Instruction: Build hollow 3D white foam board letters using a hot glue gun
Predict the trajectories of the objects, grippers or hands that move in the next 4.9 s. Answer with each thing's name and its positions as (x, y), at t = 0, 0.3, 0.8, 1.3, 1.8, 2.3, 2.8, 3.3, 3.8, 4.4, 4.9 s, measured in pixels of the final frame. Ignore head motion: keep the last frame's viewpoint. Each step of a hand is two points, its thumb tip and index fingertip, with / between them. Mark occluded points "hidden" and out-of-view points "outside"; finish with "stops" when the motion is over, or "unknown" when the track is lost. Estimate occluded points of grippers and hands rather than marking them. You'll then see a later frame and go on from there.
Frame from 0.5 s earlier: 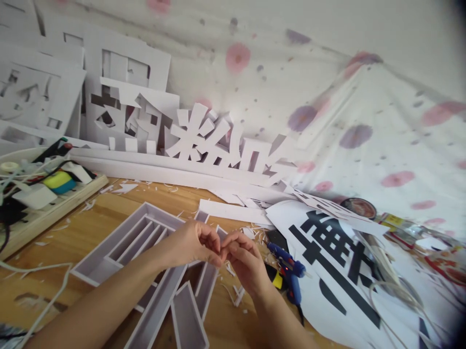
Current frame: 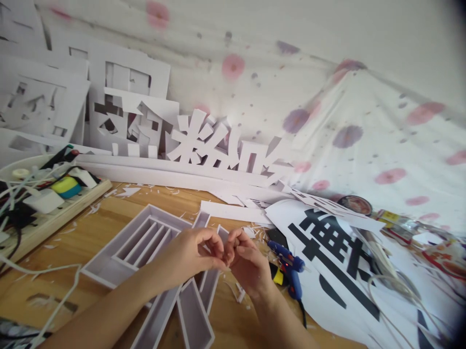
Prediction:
hollow white foam letter: (166, 271) (166, 271) (166, 271) (166, 271) (166, 271) (166, 271) (166, 271) (165, 273) (154, 258) (148, 251) (152, 247)
long white foam strip: (233, 212) (233, 212) (233, 212) (233, 212) (233, 212) (233, 212) (233, 212) (233, 212) (233, 212) (235, 212) (240, 198)
left hand: (226, 265)/(220, 258) (225, 255)/(220, 260) (221, 266)/(212, 272) (219, 260)/(216, 259) (213, 254)/(208, 263) (197, 250)/(198, 250) (187, 255)/(181, 260) (200, 263)/(198, 217) (172, 253)/(201, 223) (153, 254)/(186, 222) (154, 251)/(184, 224)
right hand: (237, 249)/(231, 242) (233, 255)/(228, 248) (226, 260)/(225, 249) (231, 254)/(231, 245) (215, 259)/(222, 247) (239, 241)/(242, 235) (246, 250)/(247, 240) (234, 246)/(240, 239) (237, 247)/(241, 239) (218, 221)/(218, 203) (222, 197)/(218, 185)

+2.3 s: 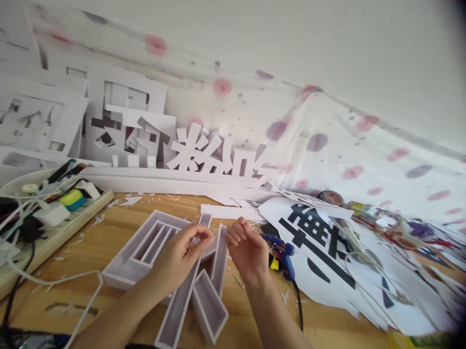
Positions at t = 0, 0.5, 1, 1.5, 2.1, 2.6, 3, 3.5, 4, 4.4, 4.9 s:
hollow white foam letter: (173, 271) (173, 271) (175, 273) (165, 259) (157, 254) (160, 251) (162, 247) (152, 252) (156, 254) (160, 252) (159, 251)
long white foam strip: (232, 212) (232, 212) (232, 212) (232, 212) (233, 213) (237, 199) (203, 182) (208, 197) (259, 251) (258, 252) (252, 251)
left hand: (211, 239)/(211, 241) (201, 247)/(196, 253) (209, 258)/(203, 218) (183, 251)/(206, 222) (165, 254)/(193, 223) (165, 252)/(190, 225) (165, 248)/(191, 225) (154, 245)/(184, 227) (164, 251)/(180, 227) (173, 238)/(183, 224) (194, 215)/(197, 217)
right hand: (244, 228)/(245, 224) (249, 238)/(248, 231) (237, 239)/(242, 233) (240, 240)/(242, 233) (219, 222)/(217, 206) (221, 199)/(217, 189) (188, 194)/(183, 171) (175, 217)/(167, 196) (207, 226)/(195, 211) (211, 236)/(199, 227) (213, 237)/(200, 226)

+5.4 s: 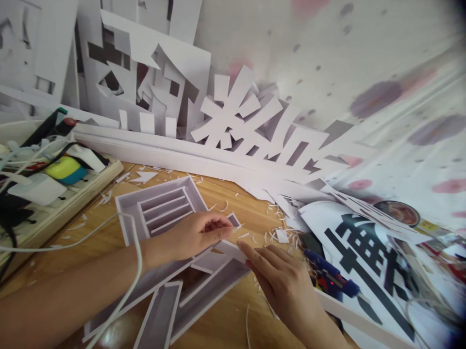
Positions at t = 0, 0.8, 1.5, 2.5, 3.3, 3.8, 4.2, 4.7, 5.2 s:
hollow white foam letter: (173, 256) (173, 255) (172, 254) (169, 252) (170, 262) (161, 233) stops
long white foam strip: (317, 301) (310, 297) (315, 300) (346, 322) (447, 348) (348, 264) (321, 267) (304, 265) (295, 256)
yellow and black utility knife: (309, 279) (309, 279) (309, 279) (309, 279) (309, 279) (309, 279) (309, 279) (309, 279) (297, 280)
left hand: (234, 232)/(233, 231) (234, 239)/(233, 231) (234, 239)/(233, 230) (233, 241)/(231, 229) (246, 255)/(244, 245) (271, 340)/(272, 296) (246, 309)/(255, 276) (247, 314)/(237, 262) (232, 298)/(234, 269)
right hand: (253, 261)/(237, 244) (246, 254)/(242, 236) (247, 256)/(244, 250) (249, 258)/(241, 248) (269, 303)/(240, 249) (275, 303)/(241, 257) (275, 303)/(243, 267) (261, 300)/(231, 267) (289, 278)/(282, 258)

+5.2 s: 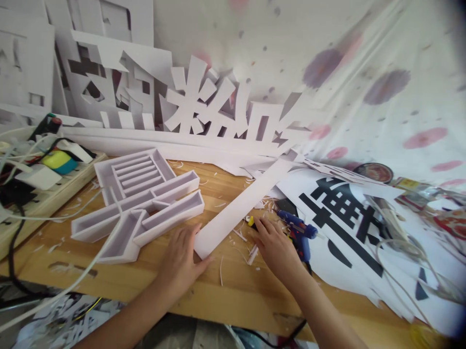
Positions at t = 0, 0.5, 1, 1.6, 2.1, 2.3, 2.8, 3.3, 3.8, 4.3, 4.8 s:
yellow and black utility knife: (262, 231) (258, 240) (226, 244) (223, 245) (222, 244) (222, 243) (223, 247) (228, 253) (232, 258) (243, 267) (223, 244)
left hand: (207, 250)/(204, 226) (206, 252)/(201, 247) (205, 254)/(197, 254) (206, 254)/(195, 258) (206, 252)/(198, 258) (206, 251)/(198, 257) (206, 252)/(199, 254) (205, 251)/(197, 255) stops
right hand: (261, 235)/(255, 220) (267, 249)/(251, 225) (233, 248)/(222, 227) (226, 251)/(218, 228) (231, 254)/(217, 227) (231, 256)/(216, 227) (233, 258)/(218, 232) (240, 264)/(222, 239) (245, 271)/(226, 247) (251, 274)/(236, 250) (226, 252)/(219, 228)

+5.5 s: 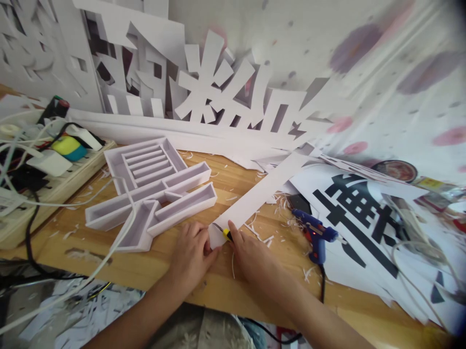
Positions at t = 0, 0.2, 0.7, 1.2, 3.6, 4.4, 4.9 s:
long white foam strip: (259, 196) (259, 195) (260, 196) (258, 196) (266, 191) (266, 190) (283, 158)
yellow and black utility knife: (232, 238) (232, 238) (233, 240) (243, 252) (277, 255) stops
small white foam piece: hidden hidden hidden hidden (233, 221) (234, 225) (216, 231)
left hand: (215, 244)/(208, 250) (216, 244)/(208, 251) (217, 245)/(209, 250) (217, 243)/(208, 250) (234, 227)/(230, 221) (234, 235)/(220, 224) (212, 233)/(208, 222)
right hand: (237, 246)/(228, 224) (239, 247)/(228, 222) (243, 251)/(228, 225) (253, 262)/(236, 236) (323, 230)/(317, 211) (242, 206)/(231, 192) (258, 182)/(246, 159)

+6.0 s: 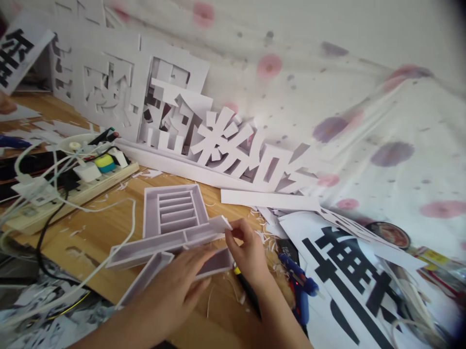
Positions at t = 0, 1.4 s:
left hand: (202, 270)/(218, 247) (189, 237)/(200, 225)
right hand: (227, 231)/(228, 233) (220, 247)/(217, 255)

